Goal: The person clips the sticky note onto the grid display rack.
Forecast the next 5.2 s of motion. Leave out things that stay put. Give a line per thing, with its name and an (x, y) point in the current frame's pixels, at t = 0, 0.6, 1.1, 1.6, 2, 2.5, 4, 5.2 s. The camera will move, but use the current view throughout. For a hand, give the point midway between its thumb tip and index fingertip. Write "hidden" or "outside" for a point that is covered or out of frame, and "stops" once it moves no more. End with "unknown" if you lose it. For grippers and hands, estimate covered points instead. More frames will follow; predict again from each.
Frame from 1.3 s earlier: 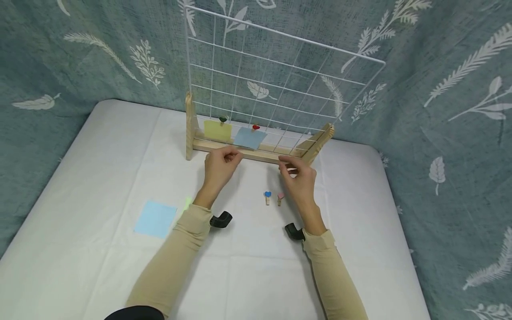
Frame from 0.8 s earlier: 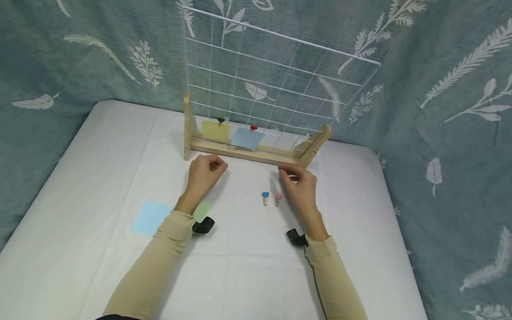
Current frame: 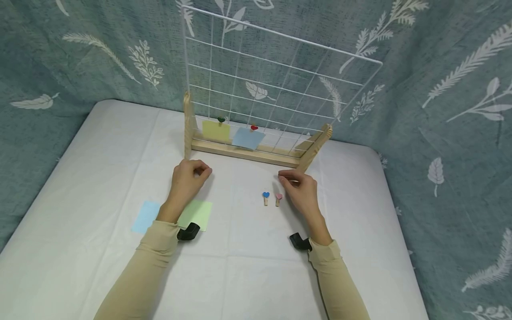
light blue sticky note: (147, 217) (147, 217) (147, 217) (147, 217) (147, 217) (147, 217) (163, 220) (161, 220)
left hand: (218, 171) (197, 173) (173, 179) (171, 184) (169, 189) (164, 202) (160, 206) (155, 206)
right hand: (285, 175) (290, 182) (293, 187) (293, 189) (292, 190) (291, 191) (289, 194) (289, 197)

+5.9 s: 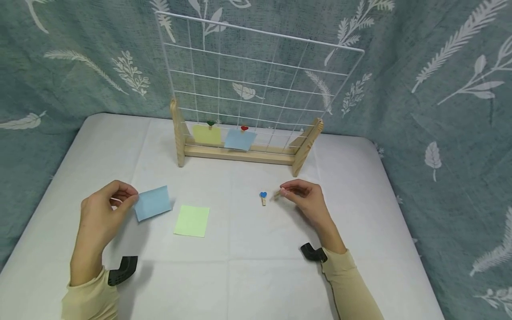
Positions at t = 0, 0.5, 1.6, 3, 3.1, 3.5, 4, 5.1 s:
light blue sticky note: (152, 204) (170, 195) (217, 183) (269, 161) (270, 159) (274, 155) (279, 149) (276, 147)
pink heart clothespin: (279, 192) (283, 179) (290, 160) (293, 148) (292, 148) (293, 146) (295, 141) (286, 136)
left hand: (146, 194) (166, 185) (217, 172) (269, 153) (270, 151) (274, 148) (278, 142) (276, 139)
right hand: (287, 189) (291, 177) (299, 157) (301, 146) (300, 146) (301, 145) (304, 141) (294, 135)

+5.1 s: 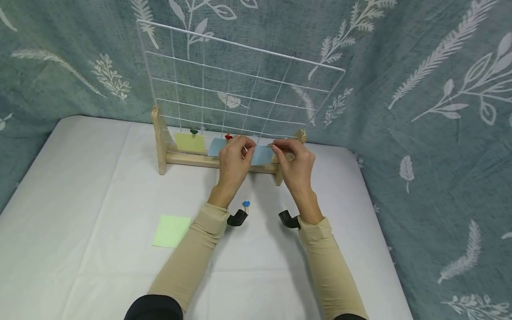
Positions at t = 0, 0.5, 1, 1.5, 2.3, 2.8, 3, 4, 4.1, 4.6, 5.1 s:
left hand: (260, 148) (260, 147) (260, 147) (260, 147) (259, 147) (259, 147) (257, 147) (260, 155) (258, 156) (250, 168) (238, 173)
right hand: (278, 145) (275, 145) (273, 145) (273, 145) (271, 146) (271, 147) (271, 147) (279, 162) (278, 164) (265, 174) (265, 180)

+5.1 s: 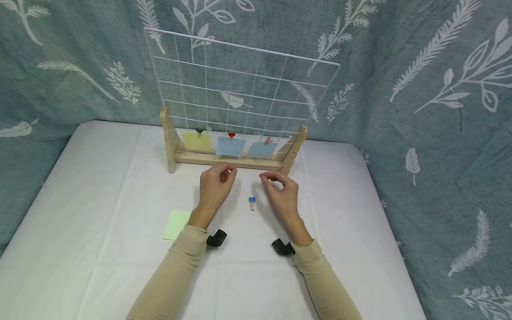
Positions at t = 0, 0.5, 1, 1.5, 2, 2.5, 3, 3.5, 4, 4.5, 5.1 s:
light green sticky note: (178, 224) (178, 224) (178, 224) (178, 224) (178, 224) (178, 224) (178, 224) (182, 217) (184, 218) stops
left hand: (242, 170) (232, 179) (215, 185) (194, 192) (184, 207) (183, 213) (181, 212) (183, 212) (183, 211) (183, 209) (184, 207)
right hand: (268, 175) (258, 188) (259, 191) (259, 191) (258, 191) (257, 190) (257, 190) (256, 194) (255, 198) (256, 198) (259, 197)

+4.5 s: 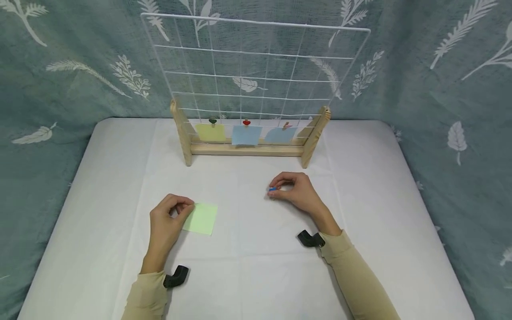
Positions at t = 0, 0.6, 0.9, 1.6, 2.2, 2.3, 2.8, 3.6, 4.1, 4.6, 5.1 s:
light green sticky note: (201, 218) (202, 218) (203, 220) (203, 198) (210, 185) (212, 185) (211, 174) (215, 155) (217, 148) (215, 136) (217, 124)
blue heart clothespin: (272, 189) (272, 189) (272, 188) (274, 173) (272, 162) (271, 162) (269, 158) (266, 149) (262, 137) (260, 129) (257, 116)
left hand: (201, 203) (202, 202) (202, 200) (201, 184) (206, 168) (206, 166) (207, 154) (211, 138) (214, 129) (214, 119) (218, 111)
right hand: (275, 189) (279, 188) (279, 186) (279, 172) (278, 162) (277, 161) (274, 157) (272, 149) (270, 138) (268, 129) (265, 119)

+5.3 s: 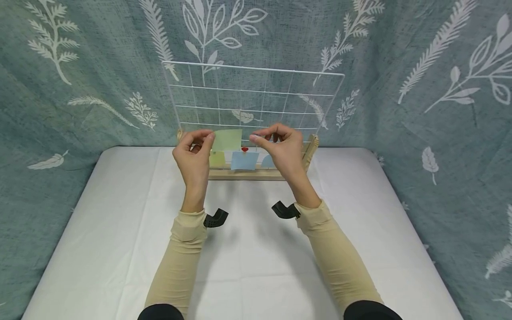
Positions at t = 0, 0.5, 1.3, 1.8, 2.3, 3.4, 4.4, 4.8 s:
blue heart clothespin: (254, 136) (241, 127) (235, 126) (234, 124) (228, 122) (228, 123) (224, 122) (223, 122)
right hand: (260, 138) (250, 128) (242, 126) (238, 122) (234, 121) (234, 124) (232, 120) (231, 120)

